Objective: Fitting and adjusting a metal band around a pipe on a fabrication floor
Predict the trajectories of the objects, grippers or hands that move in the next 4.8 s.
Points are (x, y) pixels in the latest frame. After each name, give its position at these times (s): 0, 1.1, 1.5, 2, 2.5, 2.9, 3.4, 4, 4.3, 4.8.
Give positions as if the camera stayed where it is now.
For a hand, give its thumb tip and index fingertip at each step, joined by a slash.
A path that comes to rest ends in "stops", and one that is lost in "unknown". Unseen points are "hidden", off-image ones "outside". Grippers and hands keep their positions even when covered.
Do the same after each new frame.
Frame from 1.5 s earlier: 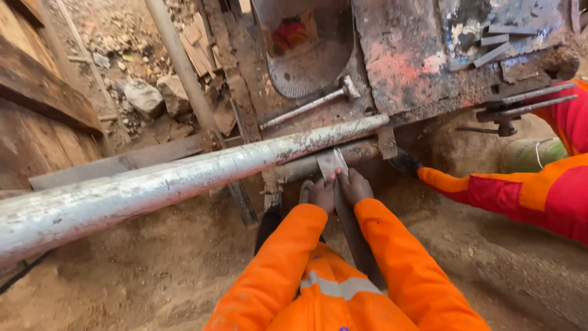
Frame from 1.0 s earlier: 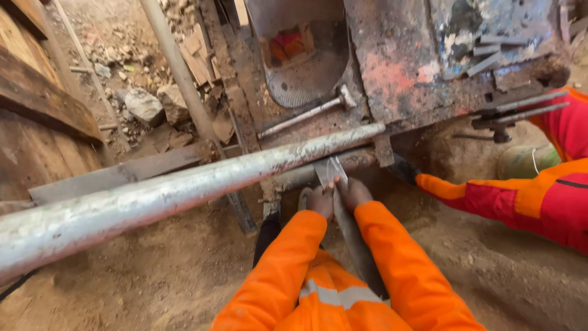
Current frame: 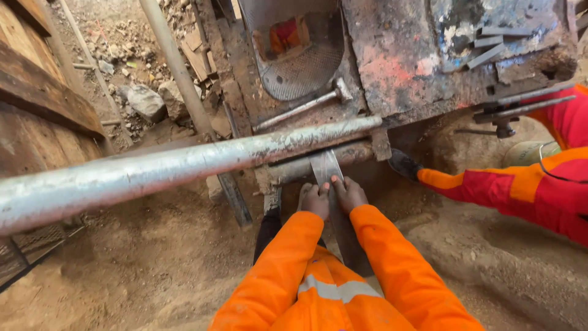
curved steel band: (341, 217) (343, 212) (341, 213) (337, 206) (342, 206) (337, 206) (339, 205) (332, 201) (333, 198) (331, 195)

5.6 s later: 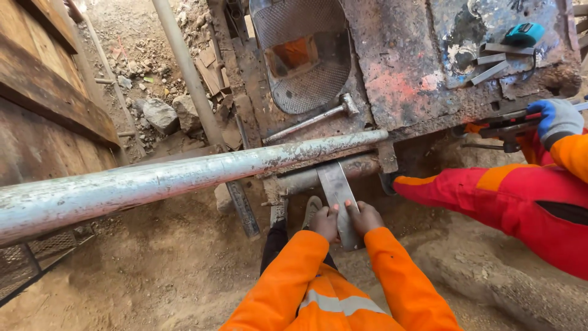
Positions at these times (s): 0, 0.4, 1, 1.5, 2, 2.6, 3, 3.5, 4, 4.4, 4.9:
curved steel band: (341, 204) (338, 207) (340, 202) (338, 199) (336, 195) (335, 191) (336, 190) (336, 192) (335, 188) stops
left hand: (337, 205)/(337, 222) (333, 203)/(332, 215) (335, 202)/(331, 218) (327, 200)/(328, 219) (330, 200)/(325, 213) (327, 196)/(325, 206) (330, 193)/(327, 204) (329, 199)/(327, 210) (325, 184)/(326, 201) (327, 189)/(326, 203) (333, 184)/(333, 196)
right hand: (348, 202)/(351, 210) (345, 200)/(348, 211) (343, 198)/(349, 206) (344, 198)/(351, 207) (343, 196)/(348, 204) (343, 191)/(346, 198) (341, 187)/(347, 199) (343, 194)/(348, 205) (342, 180)/(349, 193) (338, 186)/(342, 199) (342, 179)/(350, 192)

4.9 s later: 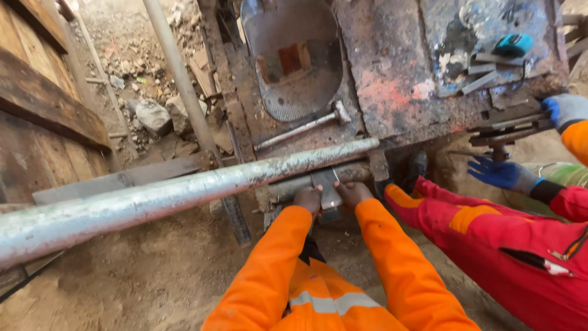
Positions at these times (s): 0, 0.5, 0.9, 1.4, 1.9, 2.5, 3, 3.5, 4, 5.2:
left hand: (325, 189)/(325, 200) (319, 186)/(321, 200) (319, 190)/(319, 201) (320, 182)/(320, 192) (327, 189)/(319, 199) (325, 182)/(322, 202) (315, 176)/(321, 191) (326, 182)/(315, 198) (322, 185)/(315, 196) (330, 177)/(309, 199)
right hand: (335, 183)/(343, 195) (331, 186)/(339, 202) (334, 190)/(337, 202) (330, 178)/(339, 189) (327, 182)/(335, 199) (326, 180)/(334, 195) (328, 172)/(332, 192) (323, 183)/(336, 196) (323, 187)/(336, 199) (319, 187)/(329, 200)

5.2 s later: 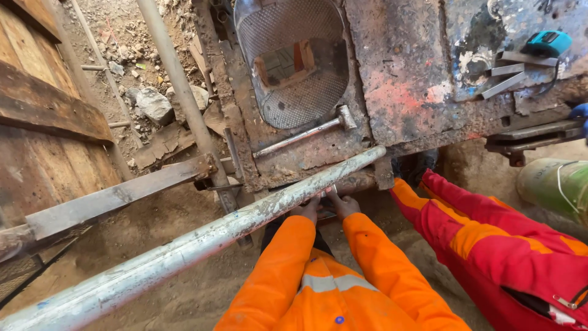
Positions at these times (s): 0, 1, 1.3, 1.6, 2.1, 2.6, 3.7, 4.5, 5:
curved steel band: (325, 202) (323, 203) (324, 201) (332, 208) (327, 245) (326, 265) (321, 261) (342, 243) (316, 206)
left hand: (329, 188)/(308, 206) (314, 200)/(313, 214) (304, 179)/(300, 191) (323, 194)/(322, 215) (301, 228)/(299, 229) (303, 211)/(296, 237) (276, 228)/(283, 258) (324, 251)/(295, 256) (307, 195)/(299, 191)
right hand: (318, 193)/(330, 204) (345, 188)/(342, 193) (358, 205)/(355, 208) (345, 216)/(336, 219) (359, 243)/(356, 249) (359, 228)/(346, 238) (366, 230)/(358, 256) (353, 198)/(335, 193) (334, 178)/(324, 175)

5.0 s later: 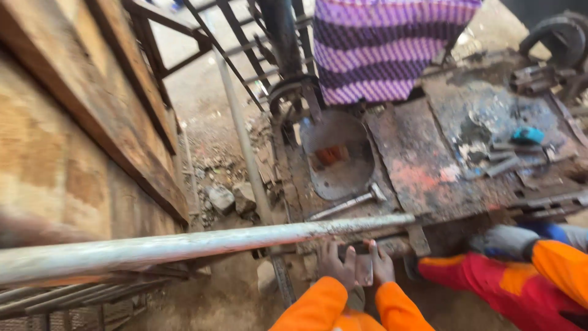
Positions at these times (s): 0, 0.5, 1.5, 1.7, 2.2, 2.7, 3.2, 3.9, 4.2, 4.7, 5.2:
curved steel band: (359, 265) (357, 266) (354, 267) (348, 274) (369, 299) (374, 298) (384, 286) (367, 289) (357, 290) (355, 269) (361, 263)
left hand: (350, 249)/(344, 247) (351, 257)/(345, 257) (346, 253)/(340, 248) (323, 254)/(309, 254) (343, 286)/(341, 257) (325, 264)/(337, 253) (342, 270)/(338, 255) (337, 275)/(331, 277) (334, 261)/(325, 263) (343, 248)/(330, 248) (345, 261)/(346, 267)
right hand: (372, 241)/(364, 241) (375, 247)/(365, 246) (374, 251)/(366, 248) (376, 261)/(372, 248) (427, 289)/(396, 262) (423, 292)/(418, 268) (436, 295)/(427, 268) (401, 275)/(399, 278) (380, 276)/(385, 286) (377, 248)/(382, 253) (378, 248)/(380, 250)

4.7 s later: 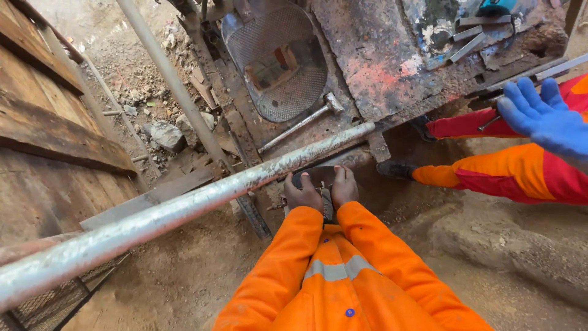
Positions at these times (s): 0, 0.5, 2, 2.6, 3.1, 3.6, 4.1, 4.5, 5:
curved steel band: (316, 188) (322, 181) (352, 198) (349, 185) (350, 186) (356, 203) (339, 185) (341, 200) (338, 192)
left hand: (301, 171)/(289, 173) (306, 183)/(308, 187) (296, 177)/(314, 198) (296, 171)/(312, 191) (302, 176)/(321, 178) (325, 192)/(338, 192) (333, 211)/(340, 207) (337, 233)/(341, 224) (341, 220)/(338, 224)
right hand: (336, 165)/(342, 166) (338, 163)/(341, 163) (414, 175)/(392, 171) (396, 162)/(371, 158) (387, 160)/(372, 157) (392, 205)/(386, 218) (361, 206)/(353, 200) (358, 225)/(353, 219) (357, 214)/(353, 215)

